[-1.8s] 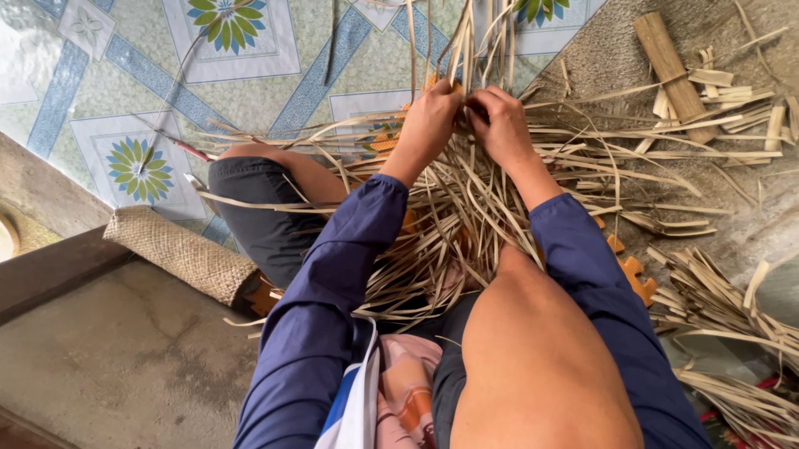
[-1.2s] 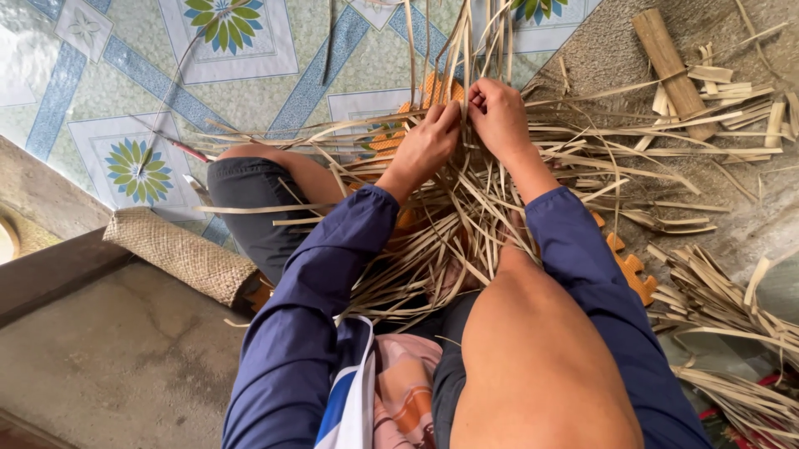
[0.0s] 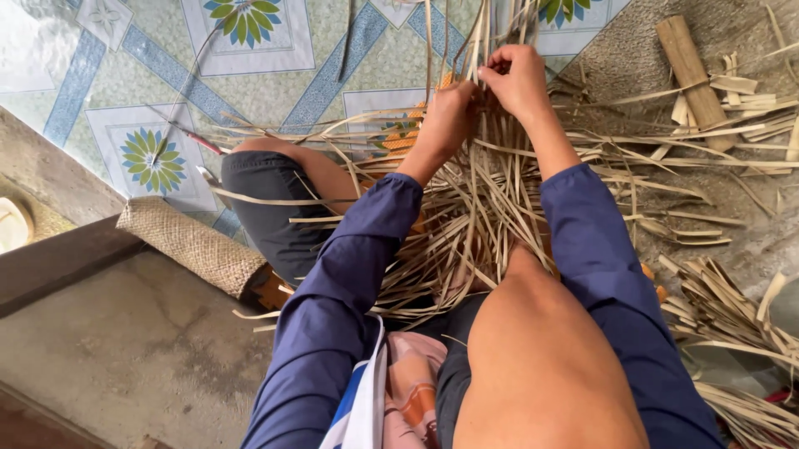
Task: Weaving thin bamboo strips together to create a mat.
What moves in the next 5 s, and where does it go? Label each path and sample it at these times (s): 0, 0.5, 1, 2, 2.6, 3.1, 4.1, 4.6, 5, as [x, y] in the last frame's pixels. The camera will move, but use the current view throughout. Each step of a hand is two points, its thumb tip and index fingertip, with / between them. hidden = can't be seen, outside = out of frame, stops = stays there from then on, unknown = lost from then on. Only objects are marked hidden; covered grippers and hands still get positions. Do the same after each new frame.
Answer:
partly woven bamboo strip mat: [484, 162] [480, 166] [487, 168] [488, 168] [485, 175] [486, 171] [492, 180] [489, 172] [483, 173]
left hand: [470, 108]/[473, 98] [467, 105]/[472, 105] [473, 124]/[474, 117] [488, 109]/[482, 105] [484, 109]/[484, 106] [477, 119]/[478, 116] [485, 154]/[488, 141] [486, 128]/[492, 113] [489, 122]/[487, 119]
right hand: [482, 71]/[485, 67] [486, 132]/[485, 102] [486, 102]/[484, 99] [495, 57]/[499, 68] [498, 133]/[495, 113] [496, 120]/[496, 122] [496, 46]/[504, 47] [496, 85]/[495, 84] [505, 140]/[499, 125]

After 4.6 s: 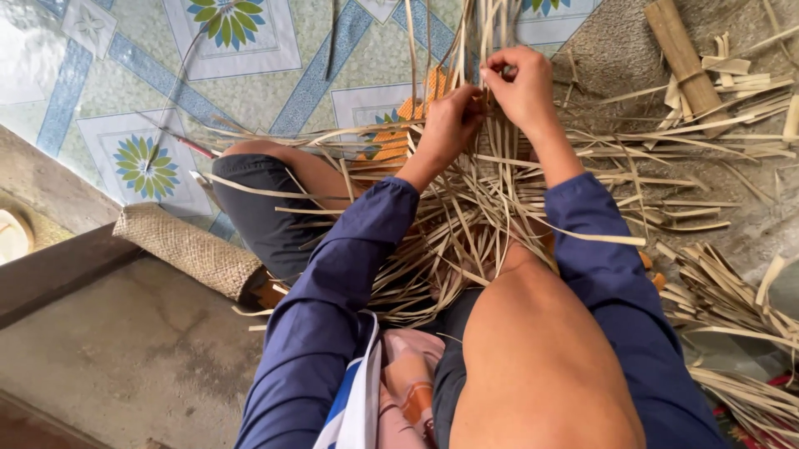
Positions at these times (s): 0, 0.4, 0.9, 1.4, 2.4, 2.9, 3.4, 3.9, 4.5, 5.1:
left hand: [475, 120]/[479, 103] [477, 113]/[476, 110] [475, 113]/[474, 113] [471, 114]/[471, 111] [484, 134]/[487, 124] [483, 122]/[490, 111] [486, 111]/[484, 108] [484, 128]/[484, 114] [484, 142]/[494, 124] [491, 114]/[498, 107]
right hand: [483, 76]/[482, 75] [494, 130]/[488, 116] [499, 134]/[486, 114] [480, 129]/[480, 112] [494, 45]/[491, 48] [482, 82]/[485, 79] [496, 126]/[495, 108] [500, 111]/[493, 104] unknown

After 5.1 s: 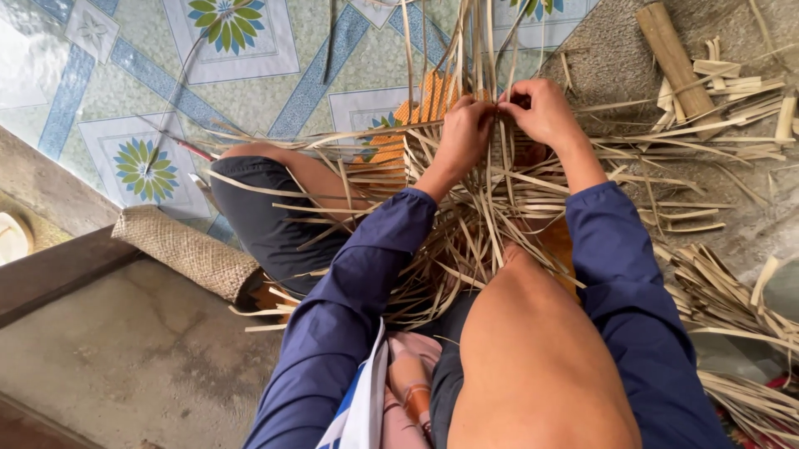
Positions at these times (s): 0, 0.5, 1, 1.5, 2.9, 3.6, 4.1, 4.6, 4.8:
left hand: [489, 116]/[495, 109] [487, 116]/[493, 104] [488, 116]/[489, 115] [491, 128]/[489, 121] [494, 110]/[496, 110] [507, 117]/[506, 99] [499, 127]/[501, 126] [504, 134]/[507, 124] [505, 135]/[514, 125]

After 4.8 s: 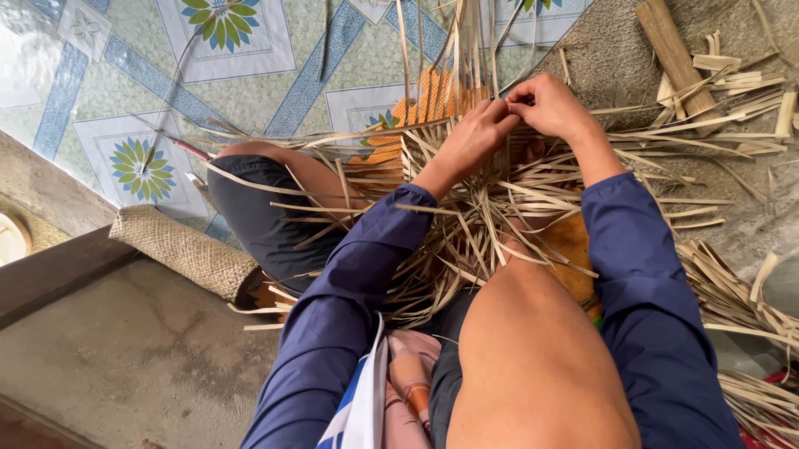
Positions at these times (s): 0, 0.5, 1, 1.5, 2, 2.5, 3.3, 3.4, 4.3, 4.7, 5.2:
partly woven bamboo strip mat: [474, 163] [475, 162] [476, 162] [461, 162] [455, 157] [449, 159] [449, 161] [449, 161] stops
left hand: [504, 128]/[512, 118] [499, 93]/[502, 96] [507, 138]/[511, 94] [434, 114]/[396, 80] [440, 120]/[432, 115] [444, 111]/[432, 112] [447, 118]/[433, 113] [449, 119]/[434, 115] [430, 115]/[433, 107] [438, 118]/[436, 105] [431, 116]/[429, 101]
right hand: [510, 111]/[506, 109] [516, 113]/[512, 106] [515, 105]/[512, 100] [470, 111]/[470, 108] [445, 107]/[449, 101] [447, 126]/[445, 125] [459, 113]/[450, 111] [458, 106]/[451, 103] [445, 123]/[442, 114] [445, 130]/[440, 110] [436, 131]/[436, 115]

